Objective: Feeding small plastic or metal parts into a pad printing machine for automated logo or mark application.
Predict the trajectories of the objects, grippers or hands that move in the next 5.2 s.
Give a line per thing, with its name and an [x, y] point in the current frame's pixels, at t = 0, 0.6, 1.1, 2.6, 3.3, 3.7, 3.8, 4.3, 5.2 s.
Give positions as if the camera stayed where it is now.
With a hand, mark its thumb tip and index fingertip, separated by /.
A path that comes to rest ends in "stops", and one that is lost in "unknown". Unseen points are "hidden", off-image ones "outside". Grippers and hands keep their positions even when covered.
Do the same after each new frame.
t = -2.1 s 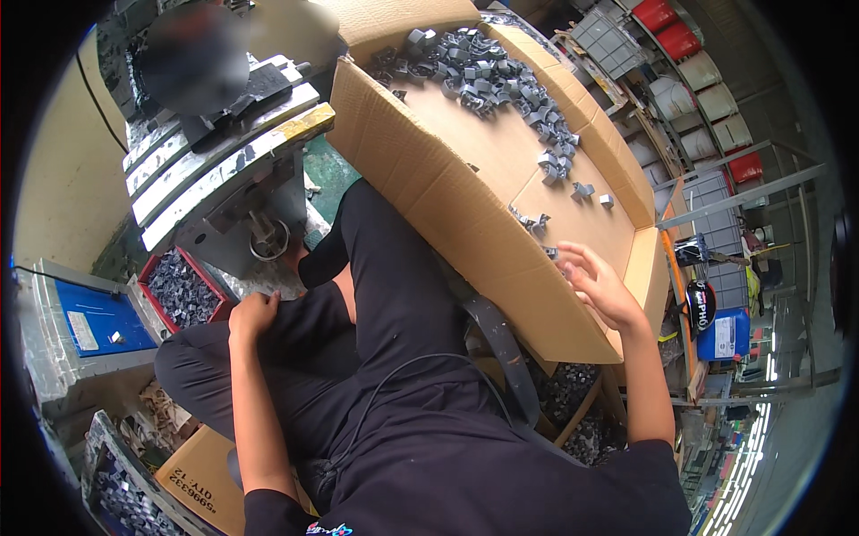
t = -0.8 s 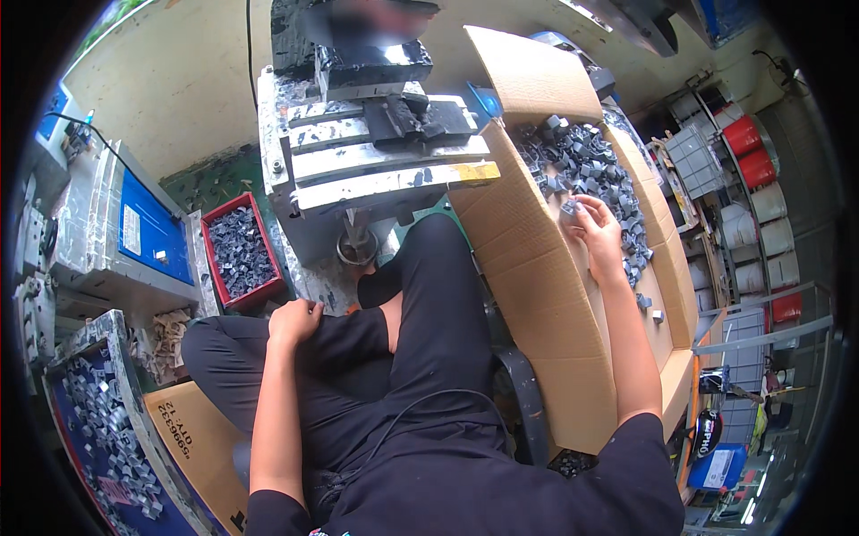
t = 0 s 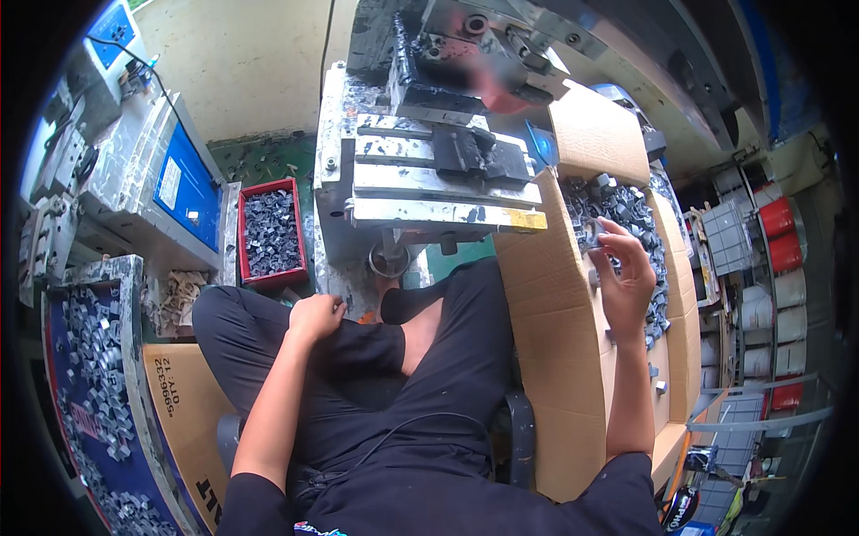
small gray plastic button: [593, 233] [511, 212] [525, 200] hidden hidden hidden hidden hidden hidden
small gray plastic button: hidden hidden hidden hidden [588, 245] [510, 157] [499, 147] stops
left hand: [345, 306]/[338, 306] [350, 307]/[343, 309] [352, 307]/[347, 307] [435, 328]/[440, 331] [435, 326]/[442, 328] [434, 324]/[441, 328] [435, 325]/[441, 328] stops
right hand: [591, 252]/[599, 238] [513, 236]/[519, 204] [525, 215]/[523, 186] [576, 184]/[566, 167] [610, 269]/[598, 248] [525, 177]/[528, 153] [510, 165]/[511, 145] [509, 171]/[504, 149] [503, 212]/[510, 170]

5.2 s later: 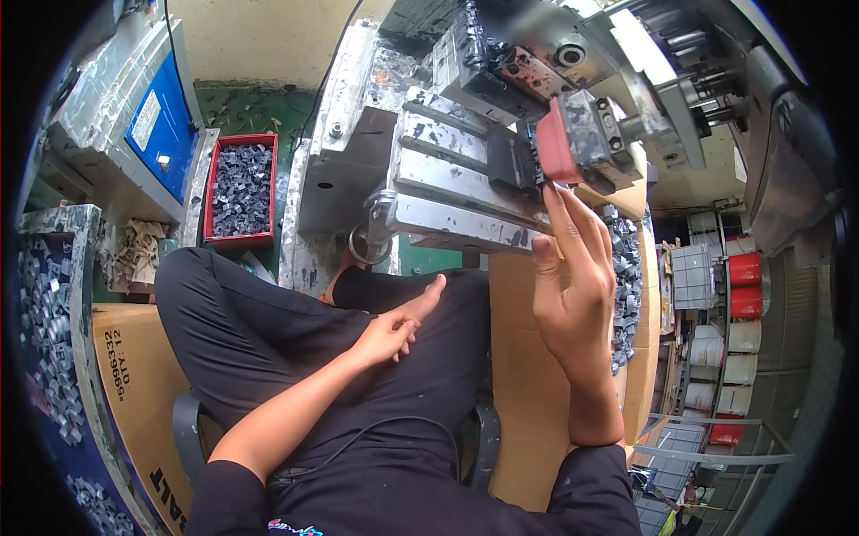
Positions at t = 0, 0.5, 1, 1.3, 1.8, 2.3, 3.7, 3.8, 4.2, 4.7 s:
small gray plastic button: [540, 166] [540, 166] [543, 165] [560, 172] [429, 407] [419, 424] [424, 426] [424, 425] [428, 423] [411, 394]
left hand: [414, 323]/[417, 326] [412, 322]/[417, 325] [410, 321]/[415, 324] [401, 322]/[405, 322] [394, 410]/[417, 371] [390, 430]/[412, 396] [385, 425]/[416, 405] [385, 423]/[415, 406] [389, 422]/[419, 402] [384, 436]/[378, 351]
right hand: [536, 235]/[551, 192] [556, 217]/[561, 184] [542, 183]/[544, 147] [546, 197]/[565, 165] [408, 426]/[460, 387] [399, 448]/[452, 403] [396, 450]/[439, 412] [396, 450]/[440, 412] [398, 452]/[442, 411] [408, 428]/[435, 378]

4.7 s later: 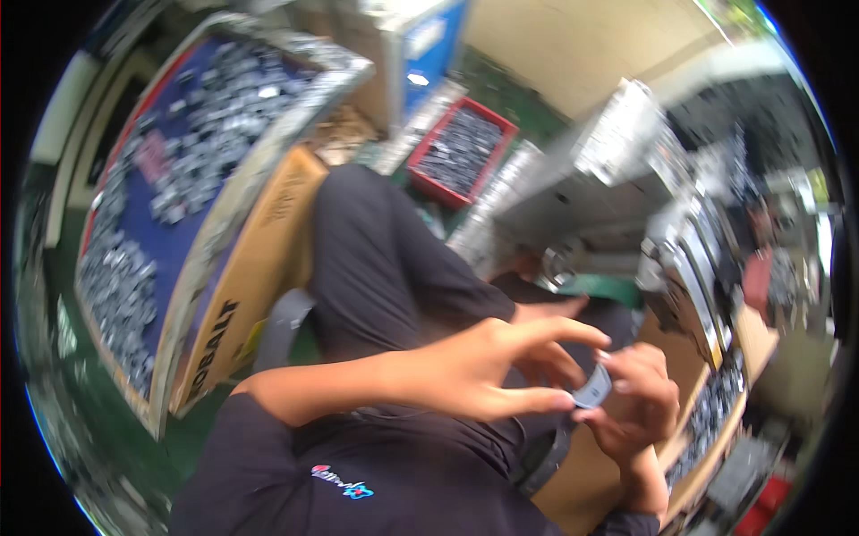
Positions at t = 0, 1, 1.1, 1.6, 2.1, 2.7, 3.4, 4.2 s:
small gray plastic button: [592, 389] [179, 238] [186, 231] stops
left hand: [564, 407]/[603, 340] [190, 248]/[180, 222] [190, 249]/[182, 224] [169, 242]/[166, 235] [337, 273]/[343, 242] [338, 267]/[345, 250] [347, 267]/[343, 255] [363, 255]/[364, 243]
right hand: [560, 417]/[620, 385] [618, 341]/[621, 310] [631, 324]/[634, 295] [623, 320]/[627, 302] [603, 329]/[609, 305] [512, 306]/[511, 298] [430, 300]/[429, 294] [428, 252]/[420, 232]

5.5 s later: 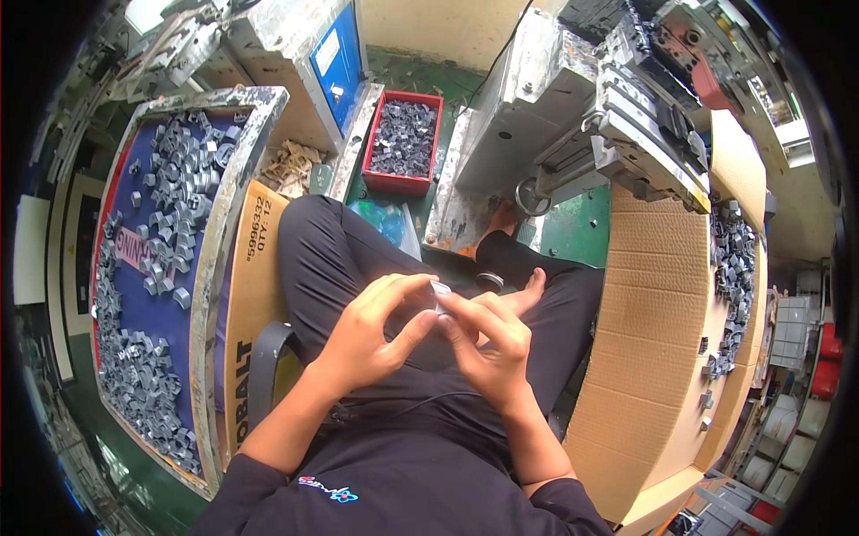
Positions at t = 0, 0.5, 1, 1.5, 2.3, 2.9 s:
left hand: [434, 320]/[432, 280] [404, 185]/[399, 182] [454, 278]/[437, 283] [339, 283]/[347, 272] [317, 323]/[315, 315] [329, 329]/[321, 315]
right hand: [443, 320]/[443, 290] [509, 312]/[508, 314] [533, 329]/[529, 331] [592, 276]/[595, 263] [602, 149]/[605, 172] [626, 149]/[627, 172]

